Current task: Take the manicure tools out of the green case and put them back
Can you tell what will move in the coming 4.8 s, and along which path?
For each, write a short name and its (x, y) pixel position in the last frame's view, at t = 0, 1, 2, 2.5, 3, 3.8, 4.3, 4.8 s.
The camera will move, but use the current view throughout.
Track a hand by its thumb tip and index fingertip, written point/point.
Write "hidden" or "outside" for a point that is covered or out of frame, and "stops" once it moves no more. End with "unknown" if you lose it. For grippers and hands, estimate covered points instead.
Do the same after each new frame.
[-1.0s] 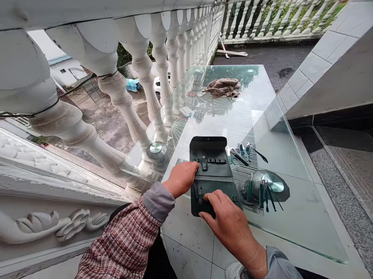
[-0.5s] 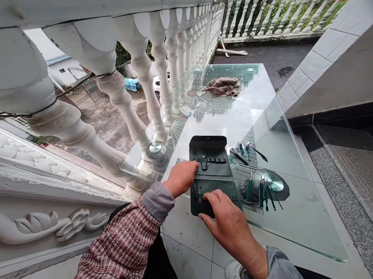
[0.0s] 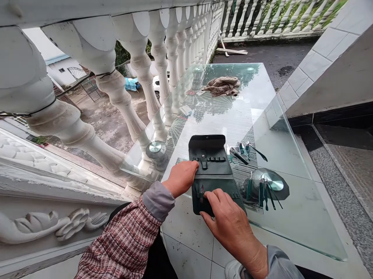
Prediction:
slim green manicure tool: hidden hidden hidden hidden (263, 188) (260, 186) (256, 182) (221, 180)
left hand: (196, 169)/(196, 171) (196, 169)/(197, 171) (204, 179)/(198, 171) (203, 172)/(198, 170) (202, 173)/(198, 171) (203, 177)/(196, 173) (199, 172)/(196, 173) (198, 173)/(196, 173)
right hand: (208, 209)/(206, 201) (205, 206)/(207, 199) (209, 208)/(207, 204) (280, 184)/(280, 189) (262, 188)/(271, 200) (261, 195)/(270, 207) (255, 187)/(256, 187) (218, 183)/(221, 168)

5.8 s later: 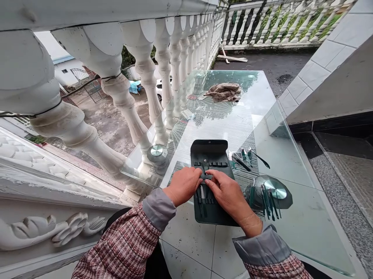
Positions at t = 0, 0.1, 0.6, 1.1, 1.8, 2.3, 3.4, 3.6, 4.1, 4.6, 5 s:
slim green manicure tool: (202, 184) (201, 185) (199, 193) (199, 195) (200, 198) stops
thin green manicure pick: hidden hidden hidden hidden (268, 198) (273, 201) (264, 188) (248, 185) (234, 187) (213, 189) (209, 190)
right hand: (209, 180)/(206, 172) (209, 179)/(205, 174) (209, 184)/(201, 185) (215, 188)/(203, 179) (269, 197)/(272, 203) (277, 201)/(277, 206) (263, 190)/(265, 175) (246, 190)/(249, 172) (235, 184)/(230, 182) (216, 177)/(215, 181) (212, 177)/(211, 183)

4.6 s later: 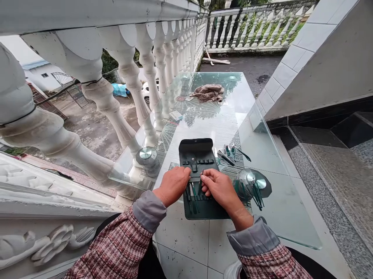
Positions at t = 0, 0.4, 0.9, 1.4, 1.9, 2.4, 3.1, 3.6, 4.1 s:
thin green manicure pick: (200, 187) (196, 188) (195, 188) (196, 189) (204, 188) (203, 191) (205, 196) (206, 201) (205, 199)
right hand: (202, 175)/(201, 179) (199, 175)/(198, 181) (198, 176)/(197, 183) (198, 177)/(199, 184) (205, 176)/(206, 184) (204, 186)/(207, 193) (207, 183)/(200, 185) (205, 188)/(200, 188) (212, 211)/(208, 196)

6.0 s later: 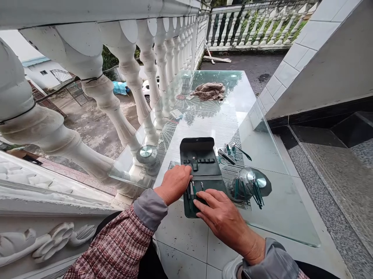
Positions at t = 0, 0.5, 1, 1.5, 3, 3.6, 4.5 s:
green manicure tool with steel tip: hidden hidden hidden (247, 189) (250, 202) (240, 219) (240, 218)
right hand: (200, 210)/(194, 203) (226, 194)/(218, 185) (249, 190)/(253, 194) (252, 186)/(251, 191) (246, 210)/(246, 199) (249, 221)/(246, 227) (248, 219)/(246, 223)

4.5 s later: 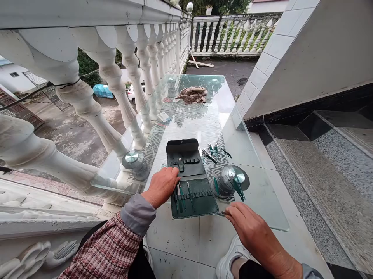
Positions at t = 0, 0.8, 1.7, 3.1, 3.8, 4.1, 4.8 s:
green manicure tool with steel tip: (222, 214) (201, 186) (193, 189) (193, 197) stops
right hand: (228, 214)/(227, 219) (202, 174)/(203, 172) (193, 175)/(190, 177) (200, 214)/(192, 197) (224, 182)/(222, 176) (249, 182)/(246, 183) (240, 183)/(239, 186)

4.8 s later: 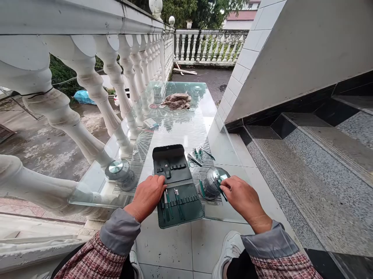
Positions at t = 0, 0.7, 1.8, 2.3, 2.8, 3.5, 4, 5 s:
green cuticle pusher: (221, 184) (220, 184) (198, 186) (185, 182) (182, 188) (182, 195) (183, 200) (182, 201)
right hand: (224, 185)/(223, 189) (224, 186)/(222, 188) (198, 187)/(197, 180) (184, 186)/(183, 174) (182, 188)/(179, 177) (181, 190)/(177, 193) (183, 198)/(179, 195) (226, 190)/(224, 193)

